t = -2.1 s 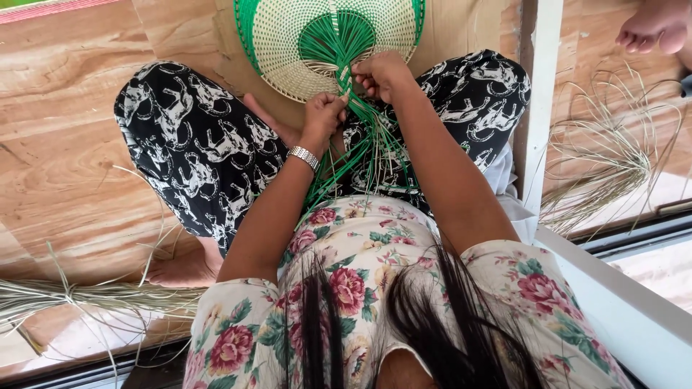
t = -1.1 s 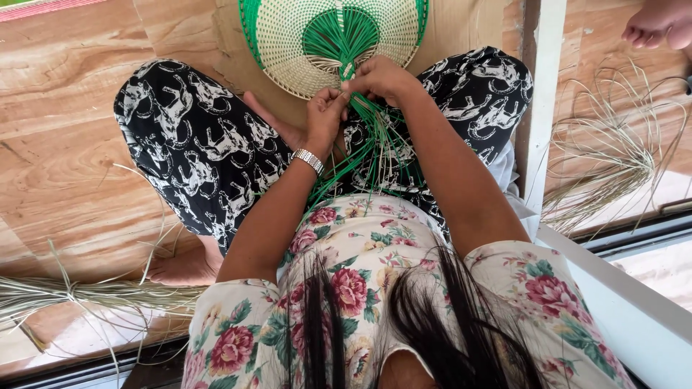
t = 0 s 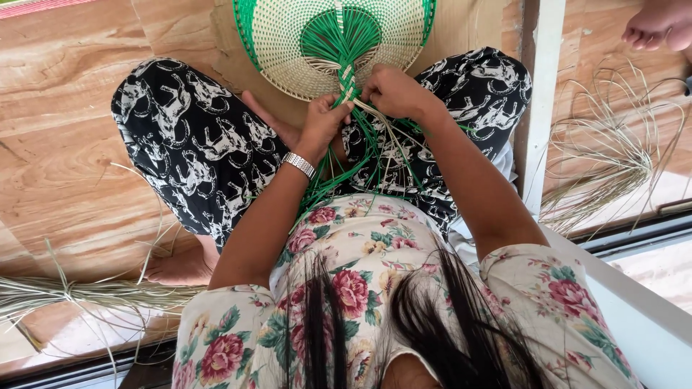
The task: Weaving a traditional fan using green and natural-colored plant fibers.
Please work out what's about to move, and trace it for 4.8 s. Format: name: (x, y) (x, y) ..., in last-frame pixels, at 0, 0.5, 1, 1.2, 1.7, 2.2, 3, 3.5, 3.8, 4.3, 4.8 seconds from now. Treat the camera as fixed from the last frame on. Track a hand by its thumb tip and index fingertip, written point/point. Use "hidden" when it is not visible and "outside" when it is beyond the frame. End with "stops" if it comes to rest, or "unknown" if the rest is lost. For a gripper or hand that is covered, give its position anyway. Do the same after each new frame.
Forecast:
left hand: (350, 108)/(351, 102) (350, 105)/(351, 107) (352, 107)/(354, 102) (355, 108)/(354, 102) (347, 93)/(349, 102) (347, 89)/(345, 98) (360, 103)/(354, 100) (352, 103)/(351, 97) (352, 103)/(352, 102) (352, 95)/(350, 101) (344, 93)/(344, 100)
right hand: (376, 97)/(368, 101) (368, 113)/(363, 92) (364, 110)/(370, 106) (348, 98)/(360, 102) (352, 76)/(354, 64) (370, 97)/(371, 95) (362, 116)/(352, 123) (359, 107)/(358, 75) (375, 110)/(365, 106) (373, 72)/(367, 74) (349, 101)/(354, 112)

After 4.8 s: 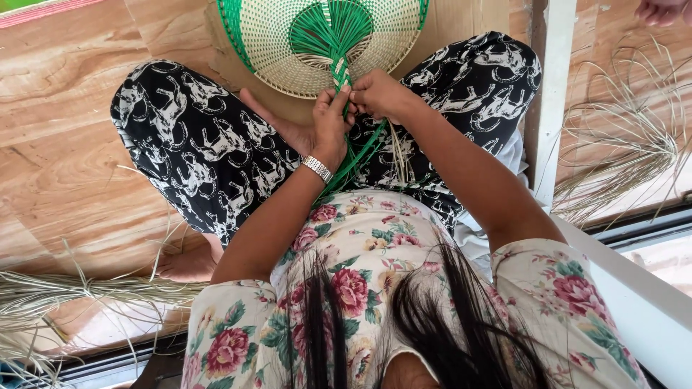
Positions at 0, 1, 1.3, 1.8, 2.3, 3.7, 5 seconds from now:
green and cream woven fan: (330, 27) (326, 24) (324, 23) (323, 20) (322, 20) (334, 18) (340, 4)
left hand: (344, 89)/(345, 96) (332, 75)/(326, 81) (329, 72)/(331, 78) (330, 77)/(332, 54) (326, 85)/(337, 53) (303, 35)/(325, 15) (310, 56)/(293, 43)
right hand: (350, 97)/(356, 108) (353, 94)/(355, 101) (353, 90)/(355, 99) (352, 88)/(356, 97) (356, 86)/(356, 91) (355, 88)/(361, 97) (354, 73)/(356, 78)

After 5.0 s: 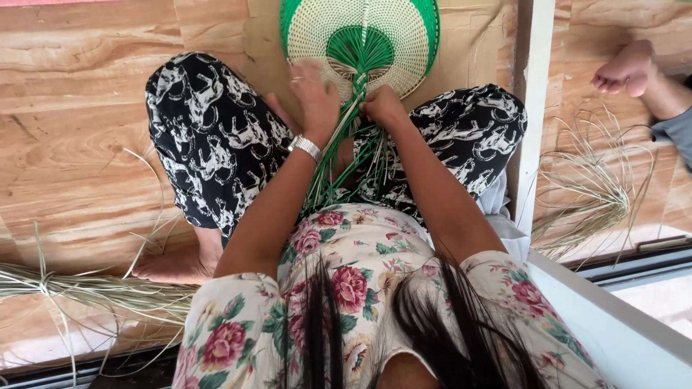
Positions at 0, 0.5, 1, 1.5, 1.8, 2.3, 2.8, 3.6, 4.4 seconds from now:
left hand: (328, 85)/(316, 71) (353, 98)/(347, 103) (345, 103)/(343, 78) (351, 101)/(358, 95) (359, 110)/(351, 94) (355, 102)/(346, 110) (384, 69)/(375, 82) (354, 87)/(354, 92) (348, 97)/(347, 98)
right hand: (362, 107)/(363, 111) (362, 105)/(360, 110) (365, 101)/(365, 108) (366, 97)/(364, 101) (366, 97)/(365, 102) (366, 101)/(372, 110) (366, 90)/(366, 103) (365, 88)/(365, 101) (360, 97)/(369, 106)

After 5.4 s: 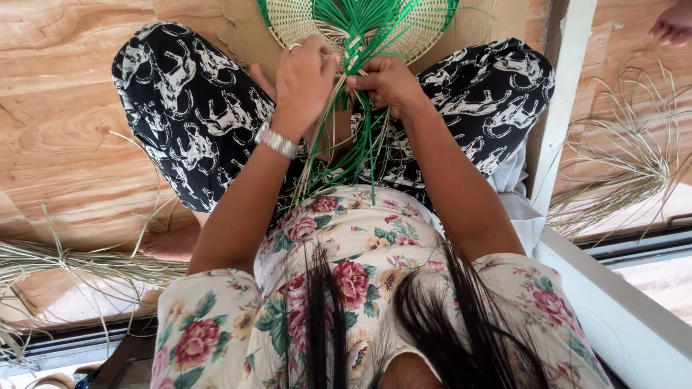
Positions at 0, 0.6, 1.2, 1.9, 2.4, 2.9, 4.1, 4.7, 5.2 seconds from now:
green and cream woven fan: (356, 11) (352, 15) (351, 19) (348, 23) (351, 27) stops
left hand: (339, 61)/(332, 64) (346, 71)/(345, 73) (340, 71)/(339, 69) (344, 72)/(358, 57) (342, 59)/(348, 70) (342, 81)/(338, 65) (351, 77)/(346, 77) (343, 68)/(344, 65) (343, 69)/(346, 70)

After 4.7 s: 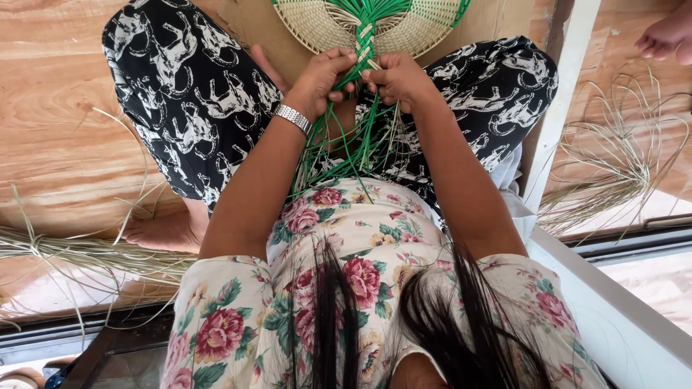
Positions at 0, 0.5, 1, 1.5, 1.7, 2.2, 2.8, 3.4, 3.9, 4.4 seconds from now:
left hand: (352, 57)/(353, 55) (352, 58)/(354, 60) (353, 57)/(353, 58) (356, 59)/(357, 58) (355, 68)/(356, 58) (353, 66)/(354, 59) (329, 21)/(302, 37) (359, 60)/(355, 66) (352, 66)/(350, 67) (349, 62)/(347, 71)
right hand: (365, 73)/(371, 77) (367, 78)/(370, 74) (370, 73)/(375, 77) (369, 76)/(374, 80) (373, 77)/(371, 82) (365, 75)/(367, 75) (367, 73)/(370, 75) (365, 77)/(365, 80) (375, 66)/(373, 53) (367, 59)/(372, 58)

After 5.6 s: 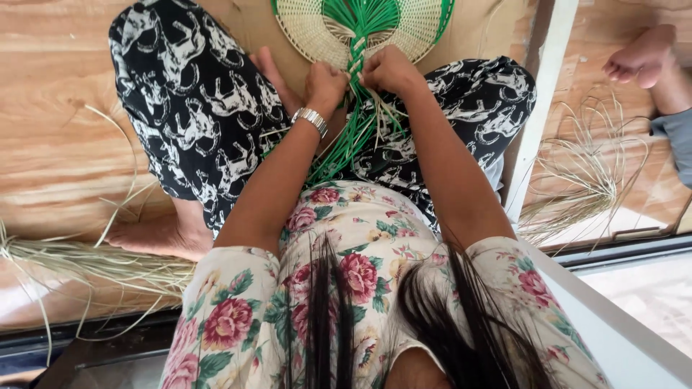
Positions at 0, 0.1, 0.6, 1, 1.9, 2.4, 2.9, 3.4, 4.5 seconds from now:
left hand: (345, 77)/(338, 83) (346, 80)/(343, 86) (351, 87)/(348, 83) (351, 87)/(346, 84) (355, 87)/(356, 84) (355, 84)/(357, 79) (359, 81)/(361, 81) (360, 80)/(357, 88) (371, 71)/(367, 81)
right hand: (365, 85)/(365, 82) (367, 85)/(366, 85) (372, 89)/(374, 88) (371, 71)/(376, 69) (381, 85)/(372, 81) (369, 90)/(377, 88) (355, 69)/(366, 76) (413, 8)/(400, 12) (379, 90)/(373, 101)

